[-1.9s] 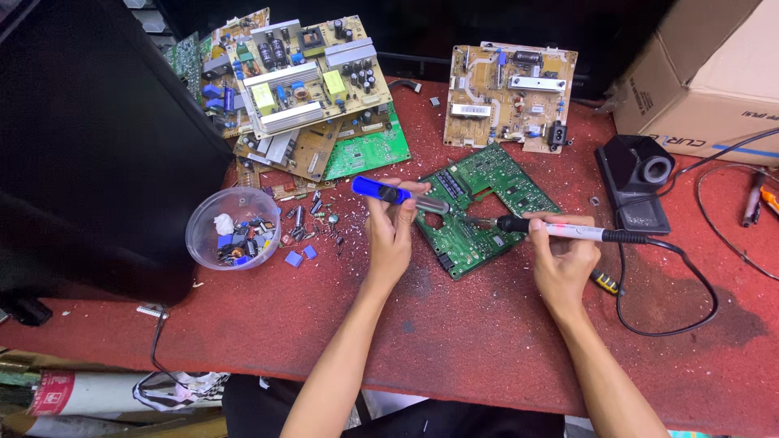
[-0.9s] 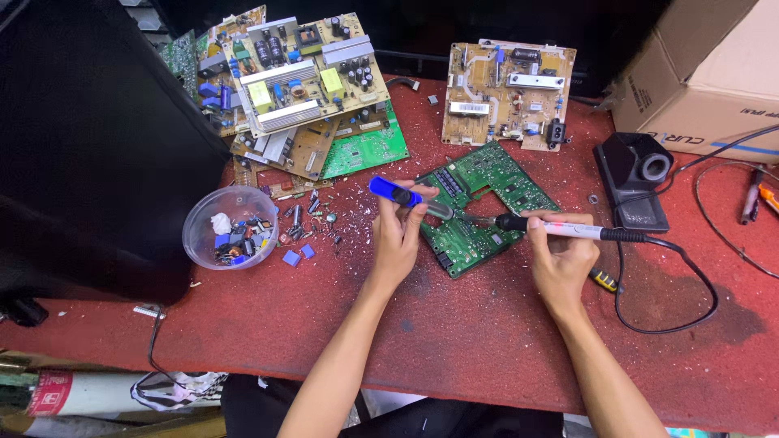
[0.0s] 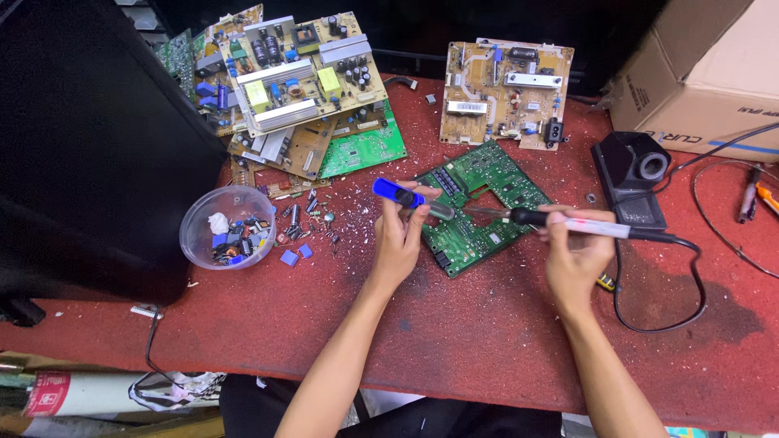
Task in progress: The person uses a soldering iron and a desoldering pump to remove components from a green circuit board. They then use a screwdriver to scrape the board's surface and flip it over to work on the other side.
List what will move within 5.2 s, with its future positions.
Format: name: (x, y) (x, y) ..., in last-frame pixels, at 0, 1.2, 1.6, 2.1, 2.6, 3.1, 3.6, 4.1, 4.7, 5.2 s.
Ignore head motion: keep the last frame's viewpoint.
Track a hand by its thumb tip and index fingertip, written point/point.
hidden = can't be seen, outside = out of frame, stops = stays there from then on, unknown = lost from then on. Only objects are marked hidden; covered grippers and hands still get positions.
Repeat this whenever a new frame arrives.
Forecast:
blue and gray desoldering pump: (414, 201) (374, 203) (368, 207) (392, 210) (431, 202) (385, 174) (358, 173) (396, 178) (415, 187) (415, 187)
white and black soldering iron: (572, 224) (556, 223) stops
left hand: (423, 204)/(415, 186) (335, 188)/(370, 183) (296, 191)/(353, 201) (374, 190)/(386, 181) (434, 203)/(402, 190) (392, 172)/(384, 147) (373, 170)/(343, 146) (406, 180)/(390, 154) (427, 193)/(412, 164) (426, 193)/(411, 163)
right hand: (553, 211)/(567, 214) (537, 213)/(549, 215) stops

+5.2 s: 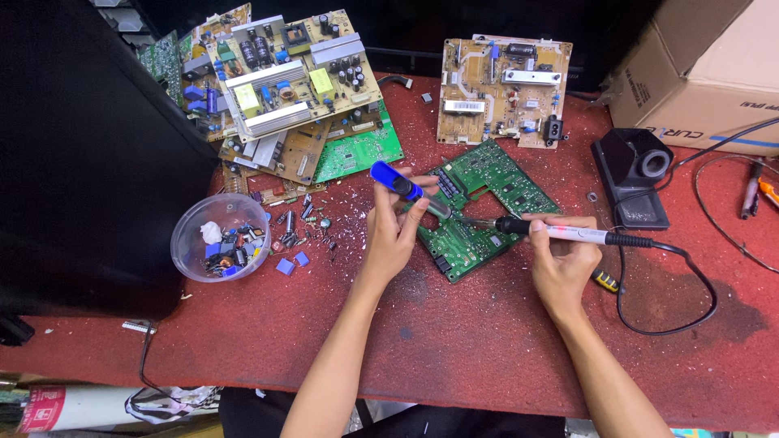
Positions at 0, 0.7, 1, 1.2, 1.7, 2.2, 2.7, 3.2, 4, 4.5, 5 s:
blue and gray desoldering pump: (413, 192) (412, 192) (414, 193) (413, 193) (414, 194) (428, 206) (428, 206) (435, 211) (420, 200) (419, 196) (428, 202)
white and black soldering iron: (556, 231) (557, 231) (555, 231) (555, 231) (555, 231) (555, 231) (555, 231) (554, 231) (556, 231) (569, 233) (594, 230)
left hand: (424, 199)/(409, 168) (424, 199)/(409, 167) (425, 200)/(410, 168) (425, 200)/(410, 167) (429, 202)/(415, 172) (443, 213)/(432, 185) (444, 214)/(433, 188) (448, 219)/(441, 194) (438, 208)/(419, 182) (438, 206)/(419, 176) (445, 213)/(429, 184)
right hand: (535, 217)/(548, 222) (535, 218)/(548, 222) (533, 218)/(547, 223) (534, 218)/(547, 223) (532, 218)/(546, 223) (534, 218)/(546, 225) (534, 219)/(547, 224) (532, 220)/(547, 224) (535, 219)/(548, 224) (546, 218)/(560, 224) (579, 213)/(594, 221)

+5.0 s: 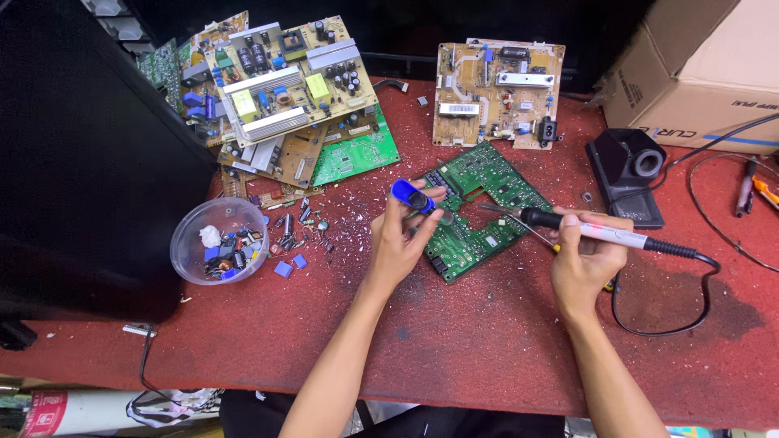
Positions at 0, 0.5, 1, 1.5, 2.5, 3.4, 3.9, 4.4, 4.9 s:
blue and gray desoldering pump: (422, 203) (424, 201) (428, 202) (418, 202) (393, 194) stops
white and black soldering iron: (587, 229) (588, 229) (590, 229) (579, 230) (556, 231) (551, 237) stops
left hand: (439, 214)/(423, 186) (440, 212)/(425, 182) (443, 213)/(428, 184) (436, 208)/(423, 183) (410, 198)/(387, 172) (413, 197)/(391, 170) (413, 197)/(392, 170) (415, 198)/(393, 170) (405, 194)/(389, 172)
right hand: (571, 212)/(586, 219) (571, 212)/(587, 219) (575, 211)/(589, 218) (560, 215)/(571, 219) (535, 217)/(548, 223) (532, 223)/(548, 230) stops

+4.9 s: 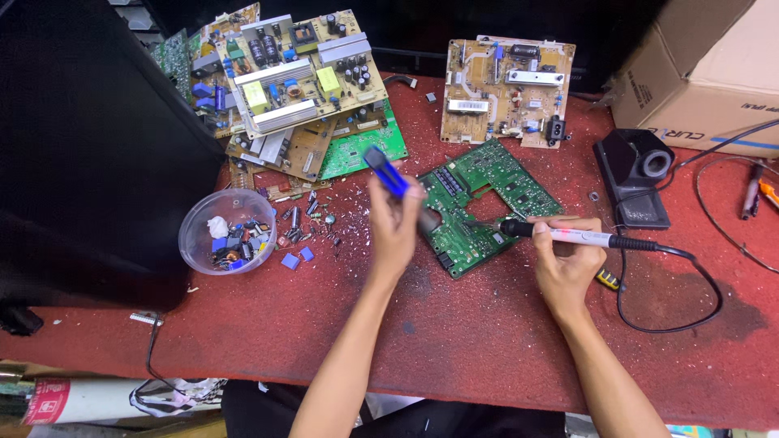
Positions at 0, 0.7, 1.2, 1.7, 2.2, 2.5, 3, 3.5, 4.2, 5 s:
blue and gray desoldering pump: (400, 190) (354, 194) (376, 204) (385, 203) (365, 202) (355, 189) (389, 189) (420, 196) (424, 195) (389, 186)
white and black soldering iron: (560, 234) (561, 232) (560, 232) (561, 230) (563, 230) (582, 230) (563, 231) (559, 234) (577, 235) (588, 228)
left hand: (415, 188)/(399, 165) (369, 188)/(329, 169) (397, 189)/(357, 164) (400, 200)/(385, 185) (386, 208)/(366, 201) (360, 193)/(330, 172) (404, 194)/(375, 166) (433, 204)/(413, 179) (435, 204)/(415, 179) (404, 189)/(382, 174)
right hand: (542, 218)/(556, 227) (544, 218)/(557, 226) (542, 219)/(556, 227) (540, 219)/(553, 226) (541, 218)/(554, 223) (560, 214)/(572, 220) (544, 217)/(558, 224) (540, 218)/(555, 226) (555, 218)/(570, 226) (572, 214)/(589, 219)

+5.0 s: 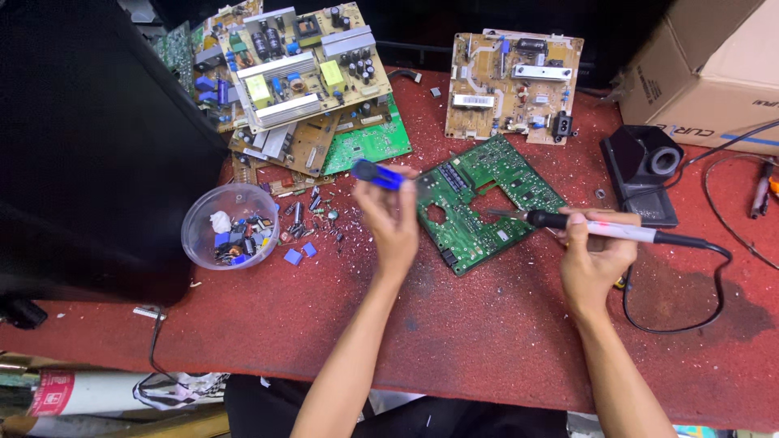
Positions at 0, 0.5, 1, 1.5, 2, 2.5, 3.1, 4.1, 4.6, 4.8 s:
blue and gray desoldering pump: (392, 181) (369, 188) (372, 188) (380, 198) (384, 173) (368, 171) (380, 160) (369, 152) (378, 156) (378, 156)
white and black soldering iron: (594, 226) (568, 228) (567, 229) (568, 229) (568, 229) (564, 230) stops
left hand: (407, 185)/(385, 169) (377, 181)/(377, 161) (381, 182)/(387, 168) (356, 197)/(399, 198) (385, 166)/(362, 165) (363, 163)/(355, 149) (395, 165)/(386, 137) (379, 160)/(369, 133) (388, 164)/(377, 142) (389, 164)/(376, 141)
right hand: (578, 211)/(595, 217) (550, 214)/(565, 220) (549, 216)/(563, 223) (548, 216)/(562, 222) (551, 216)/(563, 220) (546, 217)/(560, 223) stops

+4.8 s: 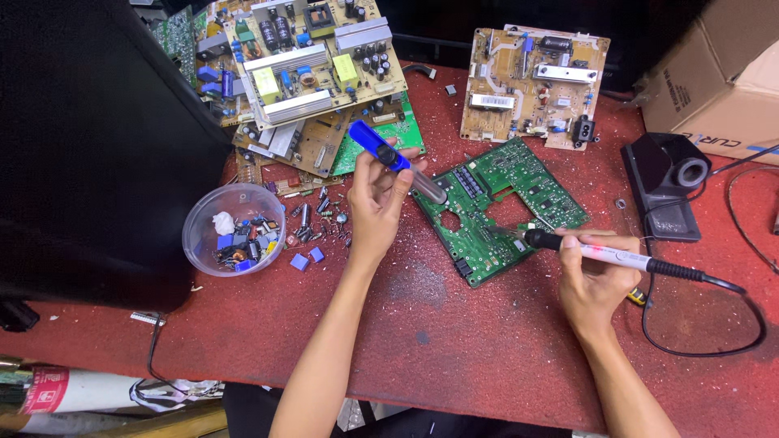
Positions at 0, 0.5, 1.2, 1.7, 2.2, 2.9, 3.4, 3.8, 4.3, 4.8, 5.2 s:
blue and gray desoldering pump: (398, 163) (396, 162) (438, 184) (453, 193) (359, 168) (384, 195) (378, 186) (375, 186) (370, 184) (383, 174) (426, 190)
left hand: (410, 172)/(397, 146) (408, 173)/(394, 148) (451, 196)/(441, 166) (464, 205)/(458, 176) (370, 167)/(356, 145) (373, 181)/(408, 195) (378, 177)/(355, 171) (377, 180)/(354, 176) (368, 176)/(365, 155) (400, 183)/(387, 147) (439, 199)/(427, 170)
right hand: (571, 233)/(588, 241) (564, 233)/(581, 241) (571, 229)/(589, 238) (586, 229)/(602, 236) (573, 233)/(586, 240) (568, 235)/(587, 245) (566, 234)/(584, 244) (567, 235)/(580, 244) (569, 233)/(584, 243) (576, 233)/(593, 245) (568, 234)/(585, 242)

